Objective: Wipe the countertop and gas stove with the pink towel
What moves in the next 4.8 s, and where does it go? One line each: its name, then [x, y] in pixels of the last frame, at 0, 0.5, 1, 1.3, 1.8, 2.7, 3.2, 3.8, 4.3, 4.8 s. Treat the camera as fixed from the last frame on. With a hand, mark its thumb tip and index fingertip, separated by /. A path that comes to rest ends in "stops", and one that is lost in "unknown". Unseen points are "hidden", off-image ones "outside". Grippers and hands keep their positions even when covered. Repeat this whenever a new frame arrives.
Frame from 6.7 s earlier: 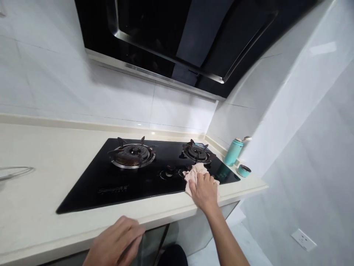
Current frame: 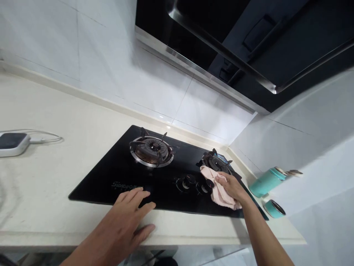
pink towel: [220, 188] [191, 160] [185, 167] [181, 173] [194, 175] [176, 167] [189, 171] [205, 175] [227, 206] [174, 200]
left hand: [147, 220]/[155, 207] [146, 222]/[154, 209] [151, 225]/[154, 212] [147, 224]/[154, 213] [145, 219]/[154, 211] [146, 218]/[154, 202] [145, 216]/[153, 202] [146, 217]/[153, 206] [147, 220]/[154, 207] [157, 246]/[164, 206]
right hand: [215, 177]/[212, 176] [190, 155]/[189, 153] unknown

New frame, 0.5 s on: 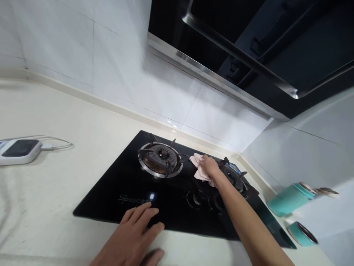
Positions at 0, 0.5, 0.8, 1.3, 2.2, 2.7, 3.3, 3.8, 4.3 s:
pink towel: [201, 168] [196, 177] [191, 184] [205, 187] [186, 177] [201, 182] [218, 188] [245, 227] [185, 217]
left hand: [154, 243]/[164, 228] [160, 248]/[163, 232] [156, 247]/[164, 234] [154, 241]/[164, 232] [155, 240]/[165, 221] [155, 238]/[163, 221] [155, 239]/[163, 225] [156, 243]/[164, 226] outside/[176, 227]

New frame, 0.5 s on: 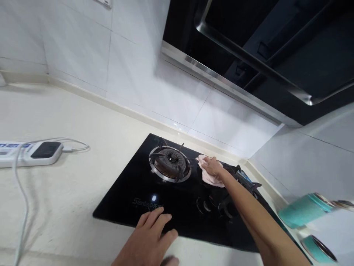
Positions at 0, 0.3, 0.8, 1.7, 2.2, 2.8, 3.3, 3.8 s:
pink towel: [204, 182] [200, 189] [214, 192] [195, 181] [210, 187] [227, 194] [256, 236] [196, 223]
left hand: [173, 252]/[176, 237] [169, 251]/[177, 238] [168, 245]/[178, 236] [169, 244]/[178, 226] [169, 242]/[177, 226] [169, 243]/[176, 230] [170, 247]/[177, 231] outside/[190, 233]

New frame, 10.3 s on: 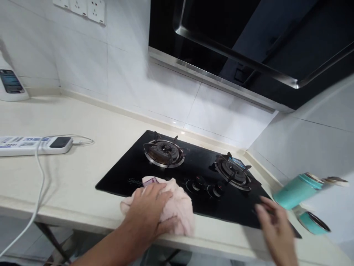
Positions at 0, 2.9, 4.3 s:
left hand: [175, 218]/[171, 195] [126, 200]/[132, 189] [51, 193]/[66, 190]

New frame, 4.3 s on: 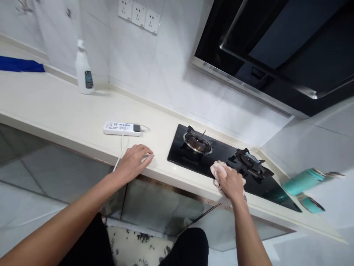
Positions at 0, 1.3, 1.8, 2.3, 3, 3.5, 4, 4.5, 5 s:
pink towel: [220, 174] [242, 199] [292, 223] [299, 228] hidden hidden hidden [163, 176] [234, 192]
left hand: [152, 156]/[153, 157] [164, 151]/[157, 152] [162, 153]/[156, 153] stops
right hand: [214, 173]/[219, 165] [240, 209]/[243, 197] [284, 224]/[295, 213] [273, 202]/[273, 203] unknown

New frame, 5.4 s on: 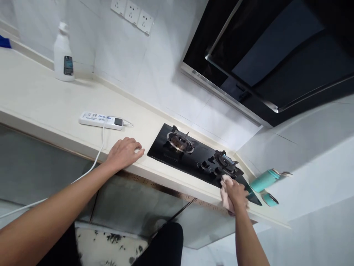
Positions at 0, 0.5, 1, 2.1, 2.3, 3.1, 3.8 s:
pink towel: [227, 192] [216, 160] [203, 156] [211, 168] [211, 169] [198, 164] [185, 160]
right hand: [227, 180]/[228, 183] [222, 151]/[225, 148] [209, 160]/[208, 162] [215, 178]/[214, 176] [211, 175]/[212, 172] unknown

